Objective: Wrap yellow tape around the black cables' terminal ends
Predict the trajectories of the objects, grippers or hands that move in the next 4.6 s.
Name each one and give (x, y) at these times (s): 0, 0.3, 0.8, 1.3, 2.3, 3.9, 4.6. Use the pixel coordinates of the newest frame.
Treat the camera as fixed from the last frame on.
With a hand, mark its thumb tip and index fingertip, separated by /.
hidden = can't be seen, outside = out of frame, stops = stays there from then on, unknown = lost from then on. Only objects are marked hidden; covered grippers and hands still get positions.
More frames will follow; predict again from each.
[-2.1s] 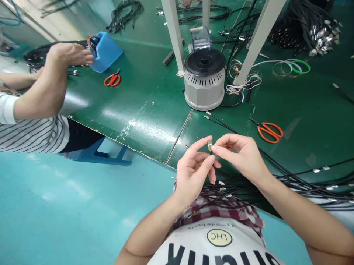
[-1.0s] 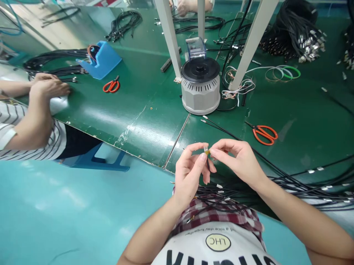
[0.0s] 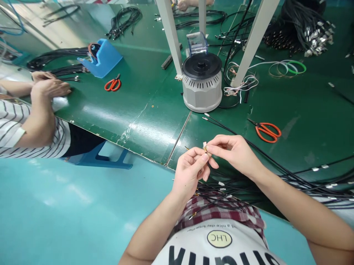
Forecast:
left hand: (209, 154)/(206, 160) (213, 157)/(205, 158) (212, 157)/(209, 162) (207, 153)/(205, 158) (192, 178)/(195, 176) unknown
right hand: (206, 148)/(206, 151) (207, 151)/(207, 154) (207, 154)/(208, 154) (207, 149)/(206, 152) (238, 156)/(231, 152) (223, 109)/(220, 108) (221, 83)/(221, 76)

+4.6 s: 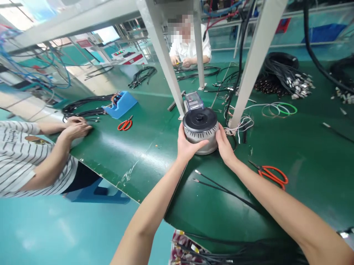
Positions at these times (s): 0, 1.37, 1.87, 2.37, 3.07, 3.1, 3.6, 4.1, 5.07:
grey automatic tape dispenser with black turntable: (200, 130) (197, 141) (195, 143) (196, 142) (183, 140) (183, 140) (186, 140) (186, 136) (188, 141)
clear plastic dispenser cover: (194, 102) (189, 117) (185, 117) (183, 119) (177, 114) (177, 114) (177, 115) (176, 114) (177, 121)
left hand: (208, 141)/(185, 119) (203, 176)/(176, 147) (200, 170)/(174, 145) (213, 163)/(178, 141) (185, 160)/(173, 138) (185, 161)/(173, 139) (198, 147)/(170, 135) (196, 146)/(176, 136) (220, 182)/(186, 150)
right hand: (219, 132)/(218, 123) (224, 139)/(217, 131) (221, 134)/(217, 128) (218, 129)/(209, 128) (203, 146)/(204, 132) (204, 146)/(204, 132) (217, 161)/(221, 161) (203, 150)/(202, 127) unknown

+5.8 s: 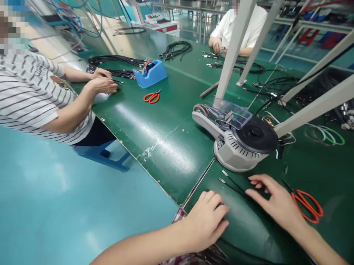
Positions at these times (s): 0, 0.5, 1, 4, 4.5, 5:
clear plastic dispenser cover: (232, 114) (232, 114) (228, 113) hidden hidden (220, 123)
left hand: (227, 225)/(229, 216) (210, 187)/(212, 189) (195, 109)/(198, 107) unknown
right hand: (249, 189)/(251, 179) (258, 165)/(286, 141) (235, 163)/(268, 139) unknown

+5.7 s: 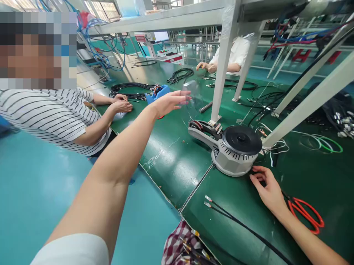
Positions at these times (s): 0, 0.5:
clear plastic dispenser cover: (191, 97) (179, 118)
left hand: (184, 98)/(189, 94) (169, 109)/(177, 117)

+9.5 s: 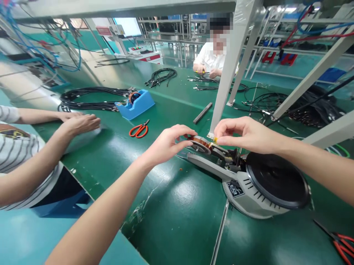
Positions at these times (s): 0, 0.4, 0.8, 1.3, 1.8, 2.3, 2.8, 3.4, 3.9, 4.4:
left hand: (194, 143)/(199, 137) (187, 142)/(190, 136) (187, 143)/(190, 137) (189, 145)/(192, 139) (187, 144)/(191, 137) (185, 142)/(189, 138) (186, 141)/(189, 137) (190, 145)/(193, 140) (190, 148)/(194, 141) (194, 147)/(201, 141)
right hand: (218, 145)/(220, 145) (208, 143)/(211, 144) (210, 142)/(211, 145) (211, 143)/(213, 146) (210, 144)/(211, 146) (204, 140)/(205, 142) (208, 140)/(209, 141) (209, 138)/(209, 140) (214, 143)/(216, 146) (225, 153)/(226, 152)

